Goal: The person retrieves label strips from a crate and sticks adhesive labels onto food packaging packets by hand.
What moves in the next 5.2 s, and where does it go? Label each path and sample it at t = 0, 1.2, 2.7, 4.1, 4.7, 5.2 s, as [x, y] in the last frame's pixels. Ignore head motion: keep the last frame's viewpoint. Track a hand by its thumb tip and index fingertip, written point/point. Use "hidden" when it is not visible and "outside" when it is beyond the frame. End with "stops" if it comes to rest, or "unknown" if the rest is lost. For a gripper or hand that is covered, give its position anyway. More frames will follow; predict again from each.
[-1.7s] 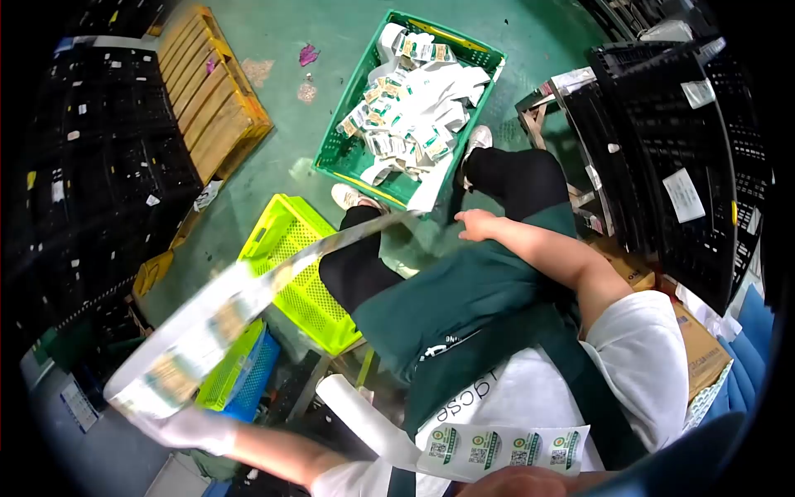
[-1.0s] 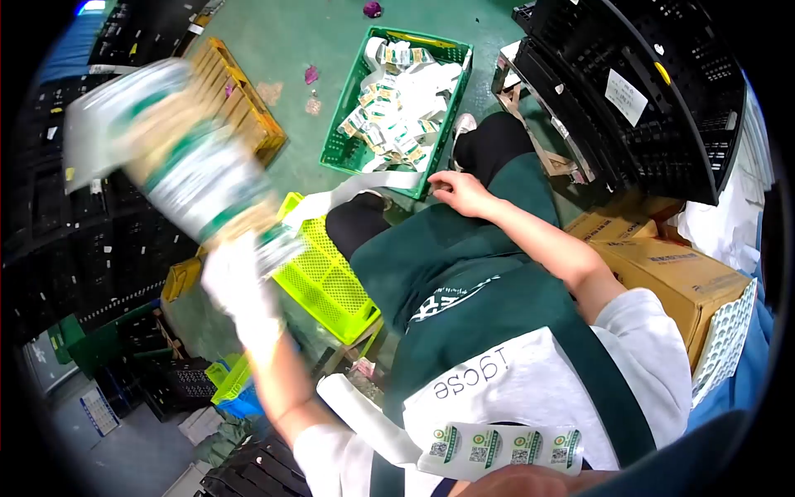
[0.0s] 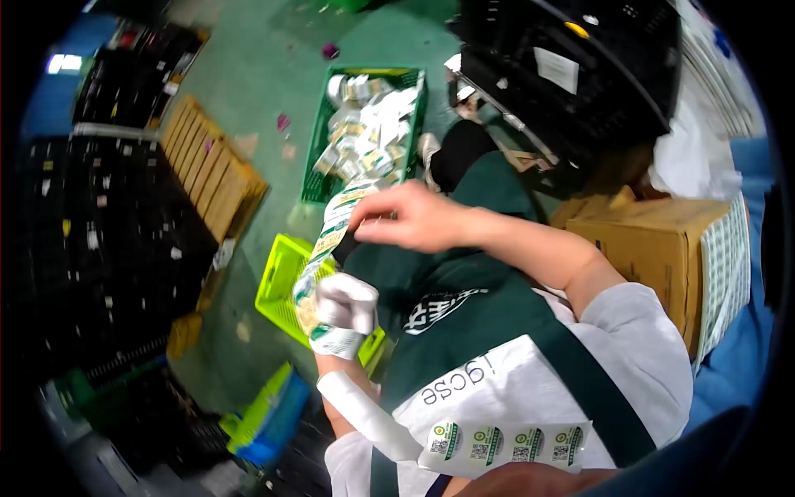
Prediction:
long strip of green and yellow product labels: [318, 261] [315, 278] [328, 298] [330, 328] [325, 329] [320, 333]
white strip of small QR code stickers: [497, 447] [374, 227] [358, 249] [282, 269] [265, 268] [264, 271]
left hand: [336, 304]/[364, 304] [353, 263]/[331, 245] [362, 253]/[357, 245] [273, 269]/[274, 261] [260, 279]/[261, 272] [259, 284]/[261, 280]
right hand: [365, 239]/[358, 231] [404, 168]/[390, 158] [355, 247]/[351, 241] [347, 306]/[337, 298] [334, 305]/[332, 305] [326, 312]/[324, 304]

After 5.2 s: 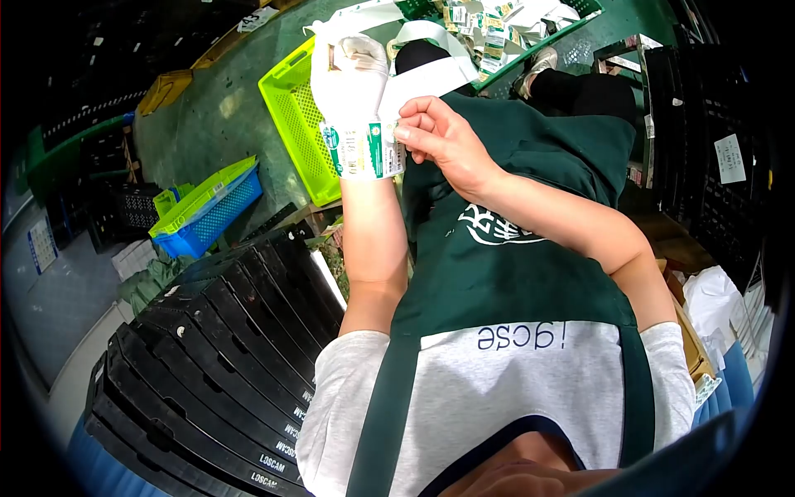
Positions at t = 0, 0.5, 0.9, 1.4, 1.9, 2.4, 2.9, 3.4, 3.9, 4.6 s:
long strip of green and yellow product labels: [363, 150] [366, 155] [366, 160] [369, 166] [396, 182] [397, 179] [391, 174] [368, 161] [362, 53] [393, 54]
white strip of small QR code stickers: [366, 17] [369, 15] [360, 20] [390, 45] [467, 76] [484, 83] [479, 81] [373, 14] hidden hidden
left hand: [316, 40]/[325, 36] [328, 46]/[340, 41] [321, 48]/[326, 38] [350, 41]/[348, 24] [446, 61]/[425, 28] [473, 72]/[465, 41] [456, 66]/[459, 67] [324, 34]/[344, 29] [346, 60]/[381, 43] [378, 62]/[395, 55]
right hand: [400, 130]/[399, 117] [383, 139]/[384, 125] [389, 134]/[392, 145] [442, 96]/[425, 95] [475, 72]/[475, 45] [484, 63]/[476, 48] [477, 65]/[473, 54] [419, 145]/[416, 75] [384, 44]/outside [433, 48]/[431, 43]

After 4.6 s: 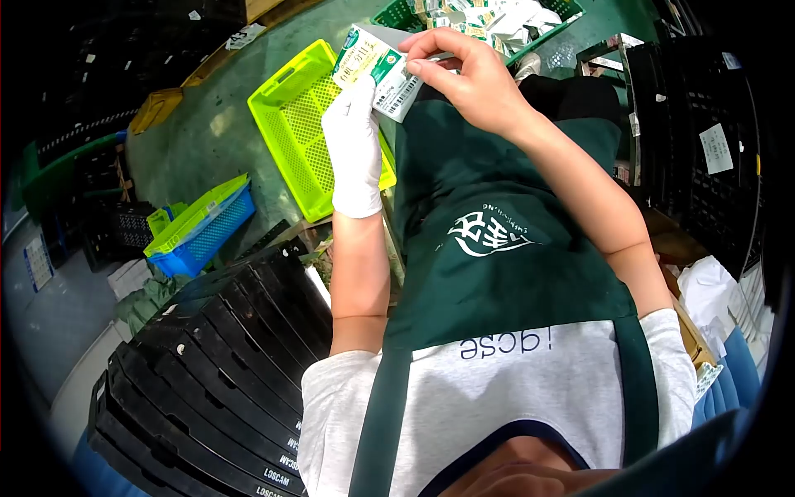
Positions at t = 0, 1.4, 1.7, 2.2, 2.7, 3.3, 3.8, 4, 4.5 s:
long strip of green and yellow product labels: [376, 72] [378, 89] [353, 82] [396, 65] [409, 74] [416, 101] [361, 65] [377, 66] [374, 50]
white strip of small QR code stickers: hidden [451, 103] [442, 63] [447, 112] [446, 115] [453, 117] [377, 15] [344, 31] [381, 36]
left hand: [362, 81]/[379, 73] [350, 96]/[365, 74] [338, 86]/[320, 63] [403, 91]/[398, 75] [412, 94]/[418, 91] [404, 82]/[412, 88] [309, 33]/[344, 18] [276, 37]/[307, 13] [316, 50]/[340, 34]
right hand: [414, 65]/[413, 60] [434, 105]/[421, 90] [444, 73]/[443, 74] [426, 101]/[427, 106] [431, 90]/[424, 79] [443, 70]/[445, 64] [406, 89]/[408, 40] [393, 52]/[403, 11] [411, 27]/outside

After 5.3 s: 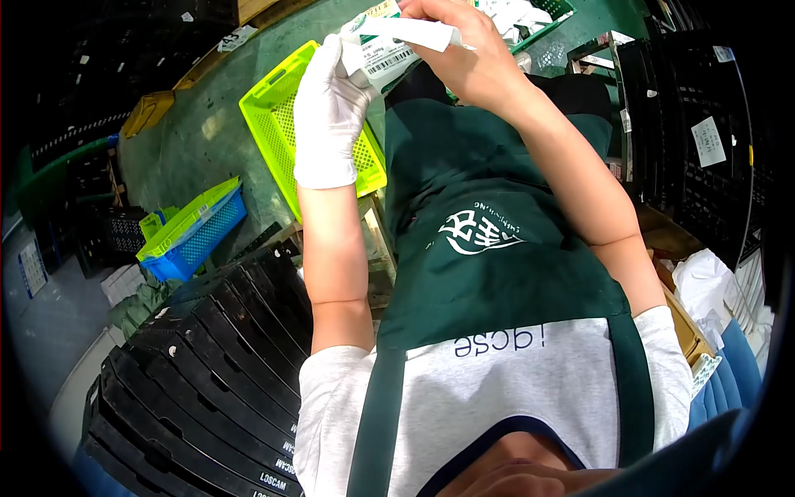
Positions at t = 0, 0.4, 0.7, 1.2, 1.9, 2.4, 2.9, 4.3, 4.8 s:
long strip of green and yellow product labels: [385, 52] [385, 52] [386, 45] [401, 65] [426, 53] [402, 58] [400, 31] [383, 26] [340, 64]
white strip of small QR code stickers: [397, 31] [403, 33] [409, 38] [417, 56] [416, 78] [355, 21] [419, 86] [421, 67] [454, 55]
left hand: [329, 41]/[349, 33] [334, 43]/[355, 38] [336, 41]/[359, 35] [380, 46]/[383, 37] [370, 58]/[378, 51] [283, 35]/[317, 6] [354, 68]/[373, 59] [341, 60]/[368, 49] [340, 65]/[304, 39]
right hand: [403, 31]/[405, 29] [397, 29]/[402, 27] [408, 17]/outside [420, 51]/[411, 28] [451, 29]/[445, 15] [409, 31]/outside [442, 16]/outside [427, 84]/[432, 58] [467, 46]/[466, 30]

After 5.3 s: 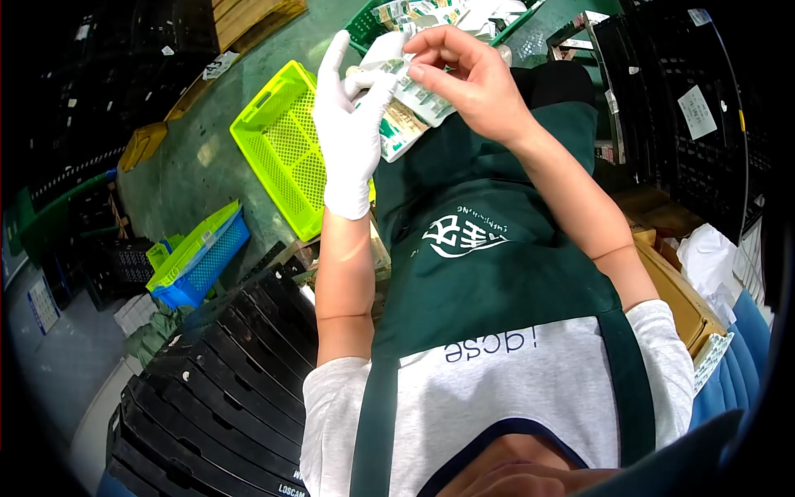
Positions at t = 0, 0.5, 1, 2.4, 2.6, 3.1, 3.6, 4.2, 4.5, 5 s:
long strip of green and yellow product labels: [397, 127] [399, 126] [374, 98] [370, 93] [370, 81] [373, 74] [388, 71] [391, 71] [395, 73] [400, 81]
white strip of small QR code stickers: [412, 82] [412, 81] [388, 63] [336, 57] [318, 57] [316, 52] [339, 48] [345, 45] [339, 49] [366, 53]
left hand: [391, 79]/[362, 47] [385, 86]/[362, 56] [351, 65]/[337, 44] [312, 93]/[311, 70] [307, 93]/[319, 68] [334, 92]/[326, 65] [325, 85]/[333, 61] [335, 82]/[346, 55] [335, 82]/[352, 53] [336, 85]/[346, 60]
right hand: [415, 73]/[408, 53] [410, 81]/[404, 70] [449, 47]/[444, 44] [382, 62]/[377, 62] [395, 49]/[394, 41] [394, 64]/[394, 53] [421, 53]/[415, 41] [401, 52]/[400, 44] [394, 55]/[396, 44] [418, 34]/[412, 24]

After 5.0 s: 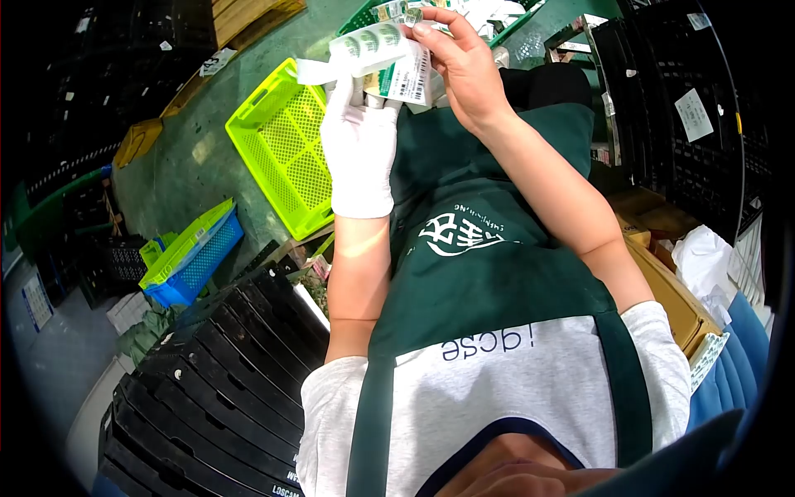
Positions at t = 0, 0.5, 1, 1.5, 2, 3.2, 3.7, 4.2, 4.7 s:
long strip of green and yellow product labels: [400, 77] [389, 64] [395, 77] [392, 110] [404, 117] [409, 123] [414, 121] [415, 114] [408, 134]
white strip of small QR code stickers: [366, 48] [333, 49] [350, 56] [399, 73] [412, 73] [421, 89] [417, 80] [421, 84] [427, 102]
left hand: [336, 79]/[346, 55] [328, 81]/[339, 55] [343, 81]/[350, 60] [362, 78]/[305, 55] [379, 75]/[378, 51] [401, 83]/[403, 70] [409, 86]/[407, 72] [411, 88]/[404, 70] [401, 87]/[402, 94]
right hand: [420, 31]/[414, 20] [403, 42]/[396, 36] [390, 53]/[392, 33] [415, 69]/[412, 41] [423, 62]/[406, 57] [428, 75]/[425, 31] [430, 77]/[412, 43] [435, 76]/[415, 44] [442, 67]/[425, 43]

